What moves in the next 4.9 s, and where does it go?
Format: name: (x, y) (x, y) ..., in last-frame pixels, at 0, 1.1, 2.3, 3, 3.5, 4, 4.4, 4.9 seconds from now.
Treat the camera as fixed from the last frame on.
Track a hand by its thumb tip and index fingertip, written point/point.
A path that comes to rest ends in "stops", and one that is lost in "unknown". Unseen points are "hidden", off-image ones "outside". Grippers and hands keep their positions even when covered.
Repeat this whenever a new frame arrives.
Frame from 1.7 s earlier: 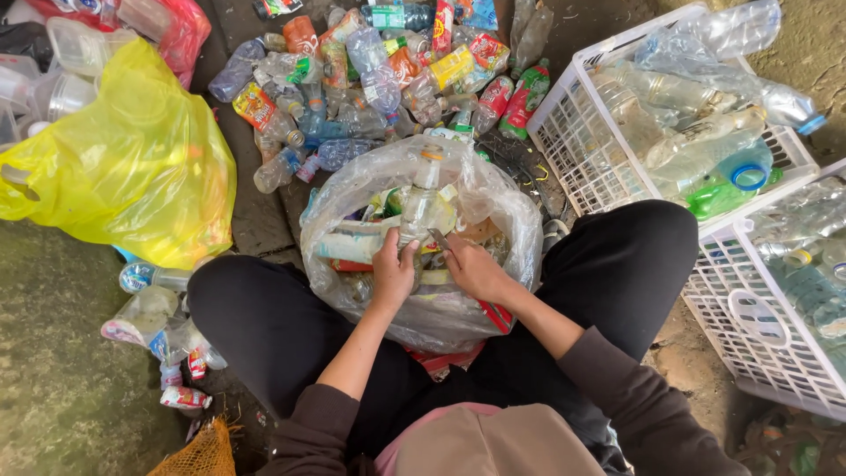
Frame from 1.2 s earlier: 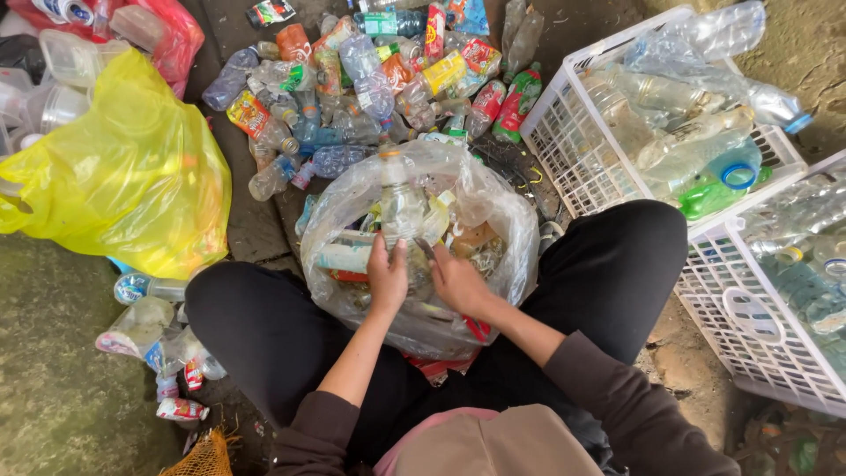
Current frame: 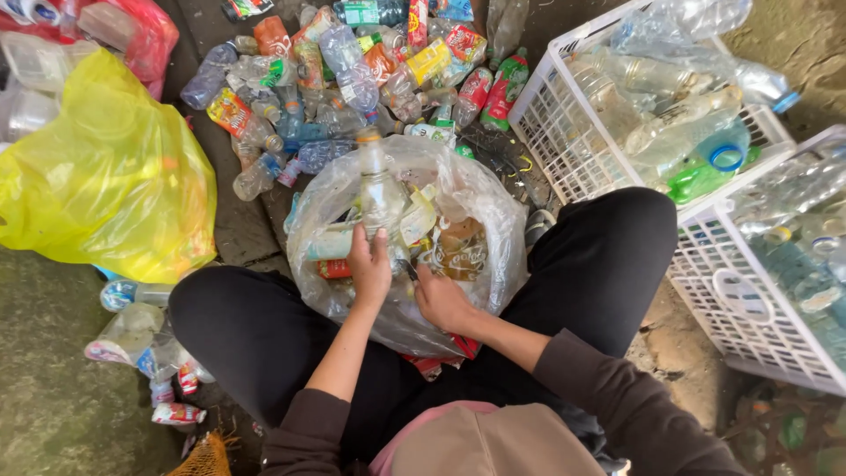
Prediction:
clear bottle with orange cap: (378, 194) (395, 203) (390, 210) (392, 211) (402, 211) (394, 210) stops
red utility knife: (443, 315) (470, 270) (480, 242) (477, 261) (475, 265) (474, 269) (450, 273) (444, 253)
right hand: (415, 286)/(421, 285) (431, 266)/(431, 261) (449, 237)/(449, 238) (427, 255)/(425, 228) (432, 250)/(432, 229) (432, 256)/(432, 238) (424, 258)/(426, 236) (431, 244)/(431, 246)

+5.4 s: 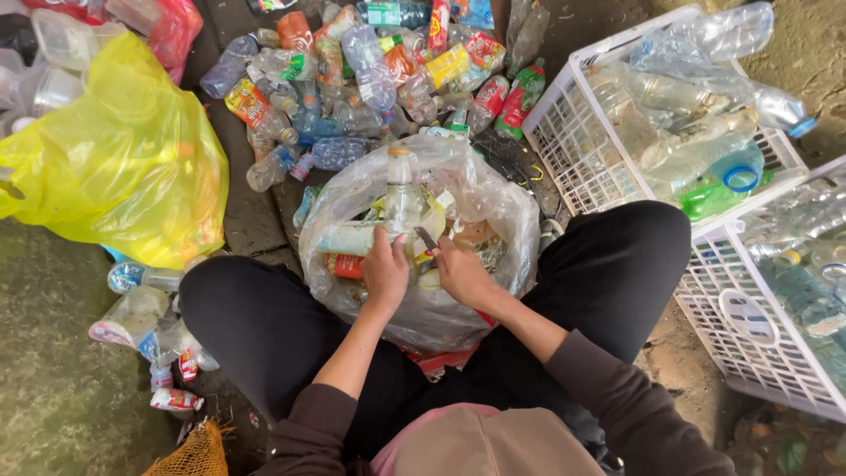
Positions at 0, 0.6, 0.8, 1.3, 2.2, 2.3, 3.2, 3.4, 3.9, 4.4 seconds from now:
clear bottle with orange cap: (400, 206) (403, 208) (385, 193) (403, 211) (396, 209) (401, 213) (391, 208) (396, 205) (390, 213) (364, 215)
red utility knife: (452, 271) (464, 273) (452, 302) (452, 285) (471, 278) (469, 276) (464, 260) (471, 259) (486, 254) (490, 250)
left hand: (406, 242)/(391, 240) (408, 239)/(392, 239) (393, 229)/(380, 230) (406, 244)/(394, 244) (406, 244)/(399, 241) (410, 246)/(402, 243) (420, 248)/(388, 223) (417, 251)/(391, 223) (408, 259)/(382, 228) (395, 251)/(354, 221)
right hand: (435, 252)/(439, 258) (434, 242)/(438, 250) (427, 274)/(432, 281) (435, 260)/(440, 267) (435, 257)/(434, 247) (440, 249)/(441, 238) (447, 247)/(434, 238) (444, 246)/(443, 244) (450, 247)/(458, 246) (458, 237)/(466, 244)

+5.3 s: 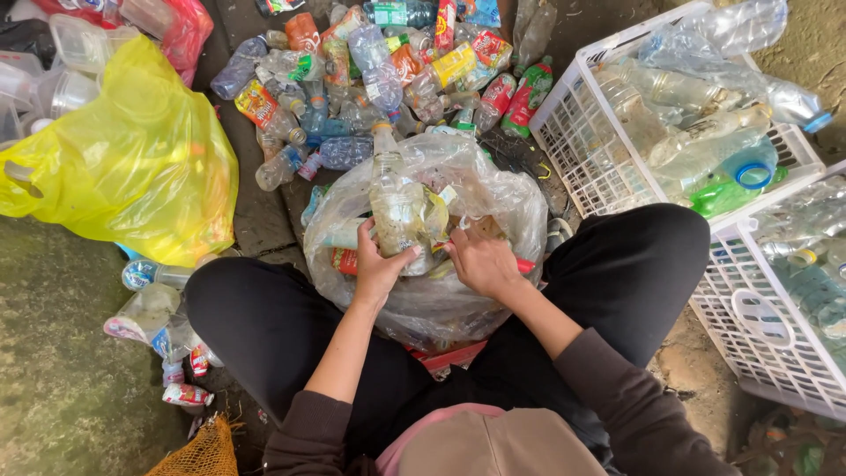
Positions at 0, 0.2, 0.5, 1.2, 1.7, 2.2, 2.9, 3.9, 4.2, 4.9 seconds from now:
clear bottle with orange cap: (397, 200) (391, 192) (389, 191) (390, 188) (397, 195) (395, 182) (407, 198) (398, 200) stops
red utility knife: (492, 257) (502, 255) (479, 260) (458, 277) (466, 263) (474, 270) (472, 280) (467, 273) (467, 272) (484, 249)
left hand: (421, 250)/(378, 218) (417, 247)/(373, 216) (417, 248)/(371, 215) (423, 248)/(378, 220) (429, 247)/(385, 224) (408, 232)/(387, 212) (447, 256)/(432, 222) (438, 267)/(414, 236) (438, 265)/(412, 235) (430, 278)/(422, 243)
right hand: (449, 245)/(460, 245) (458, 242)/(468, 244) (451, 250)/(442, 236) (437, 248)/(423, 226) (438, 229)/(433, 219) (457, 232)/(444, 219) (449, 244)/(432, 225) (450, 253)/(429, 237) (449, 255)/(427, 240) (467, 227)/(452, 214)

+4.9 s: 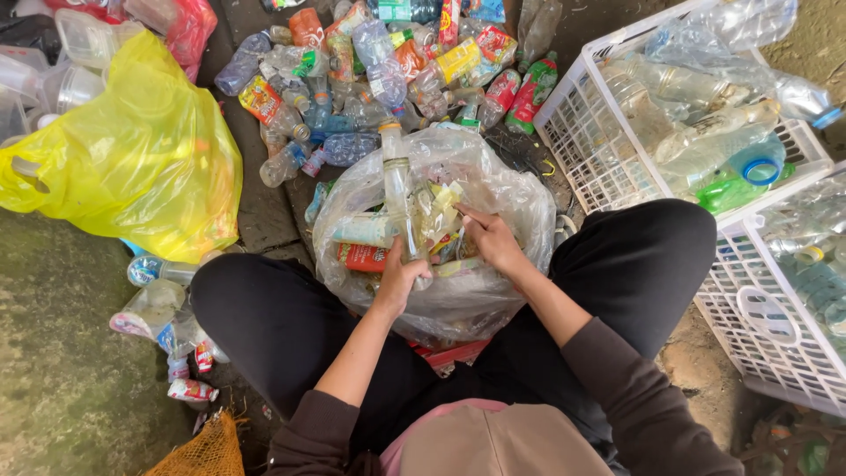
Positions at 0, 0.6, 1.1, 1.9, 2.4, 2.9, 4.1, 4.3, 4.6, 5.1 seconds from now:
clear bottle with orange cap: (400, 196) (401, 190) (410, 201) (414, 197) (386, 182) (403, 187) (343, 186) (365, 188) (391, 192) (401, 198)
red utility knife: (486, 243) (470, 261) (476, 266) (477, 256) (489, 244) (468, 255) (482, 259) (487, 263) (479, 268) (471, 241)
left hand: (432, 272)/(425, 237) (438, 251)/(419, 238) (424, 249)/(414, 247) (417, 246)/(408, 248) (395, 236)/(386, 236) (401, 234)/(381, 225) (376, 223)/(365, 214) (395, 228)/(384, 215) (419, 238)/(396, 219) (412, 229)/(403, 238)
right hand: (469, 222)/(455, 208) (457, 239)/(454, 252) (444, 258)/(447, 255) (443, 249)/(453, 248) (468, 231)/(473, 226) (461, 229)/(443, 204) (465, 241)/(460, 240) (465, 233)/(453, 232) (460, 231)/(447, 218) (449, 241)/(461, 241)

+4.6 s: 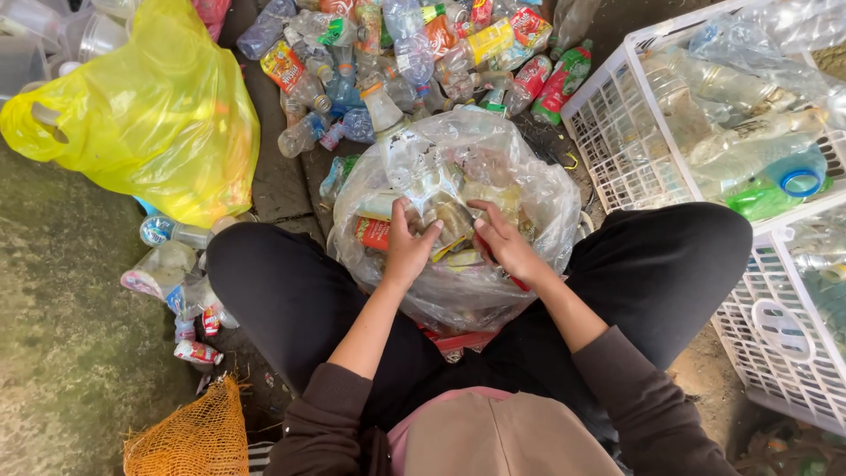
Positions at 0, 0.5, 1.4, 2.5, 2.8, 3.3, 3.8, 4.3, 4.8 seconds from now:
clear bottle with orange cap: (415, 175) (425, 182) (475, 183) (490, 187) (485, 190) (494, 181) (502, 161) (487, 194) (493, 195)
red utility knife: (498, 259) (492, 232) (513, 243) (501, 248) (499, 250) (502, 246) (519, 231) (507, 245) (499, 243)
left hand: (440, 224)/(418, 203) (433, 215)/(423, 223) (469, 252)/(454, 242) (447, 227)/(446, 213) (443, 225)/(445, 225) (448, 230)/(452, 232) (451, 247)/(443, 223) (474, 263)/(453, 235) (446, 231)/(432, 228)
right hand: (482, 221)/(469, 206) (470, 230)/(481, 231) (487, 210)/(495, 216) (494, 203)/(499, 216) (492, 203)/(495, 215) (502, 194)/(506, 203) (513, 187)/(516, 186) (488, 203)/(496, 226) (499, 201)/(505, 215)

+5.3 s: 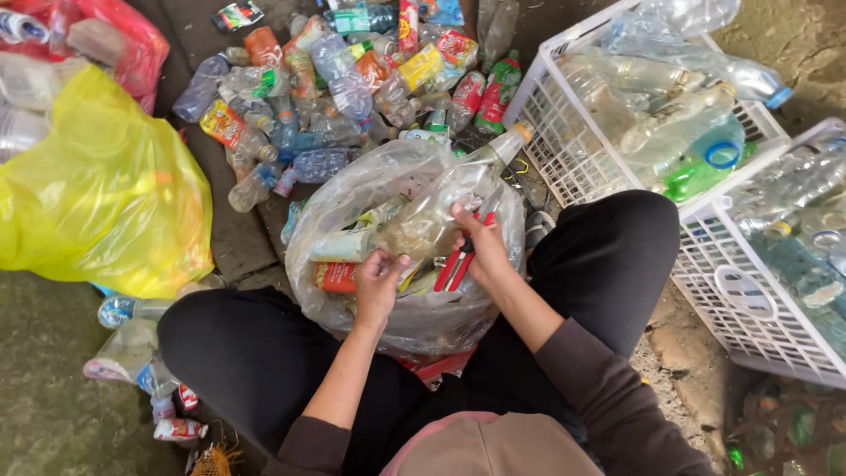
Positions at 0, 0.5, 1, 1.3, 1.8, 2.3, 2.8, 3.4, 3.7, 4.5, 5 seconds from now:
clear bottle with orange cap: (443, 205) (490, 150) (391, 233) (398, 206) outside outside outside outside outside hidden hidden
red utility knife: (464, 253) (508, 215) (458, 235) (499, 228) outside outside (824, 325) (792, 184) (604, 85) (460, 143) (506, 112)
small white bottle with green label: (426, 138) (426, 138) (426, 138) (426, 138) (426, 138) (426, 138) (426, 138) (426, 138) (426, 138) (422, 132) (438, 93)
left hand: (405, 259)/(399, 261) (378, 273)/(347, 261) (406, 255)/(397, 262) (407, 253)/(398, 237) (429, 269)/(416, 263) (394, 263)/(386, 249) (403, 287)/(381, 242) (384, 248)/(361, 262) (394, 232)/(376, 206) (341, 230)/(322, 210) (371, 210)/(365, 194)
right hand: (454, 208)/(466, 220) (493, 167)/(504, 180) (423, 258)/(427, 234) (467, 241)/(466, 217) outside outside (795, 267)/(814, 277) (755, 174)/(770, 171) (575, 90)/(575, 91) (440, 140)/(449, 139) (472, 115)/(476, 108)

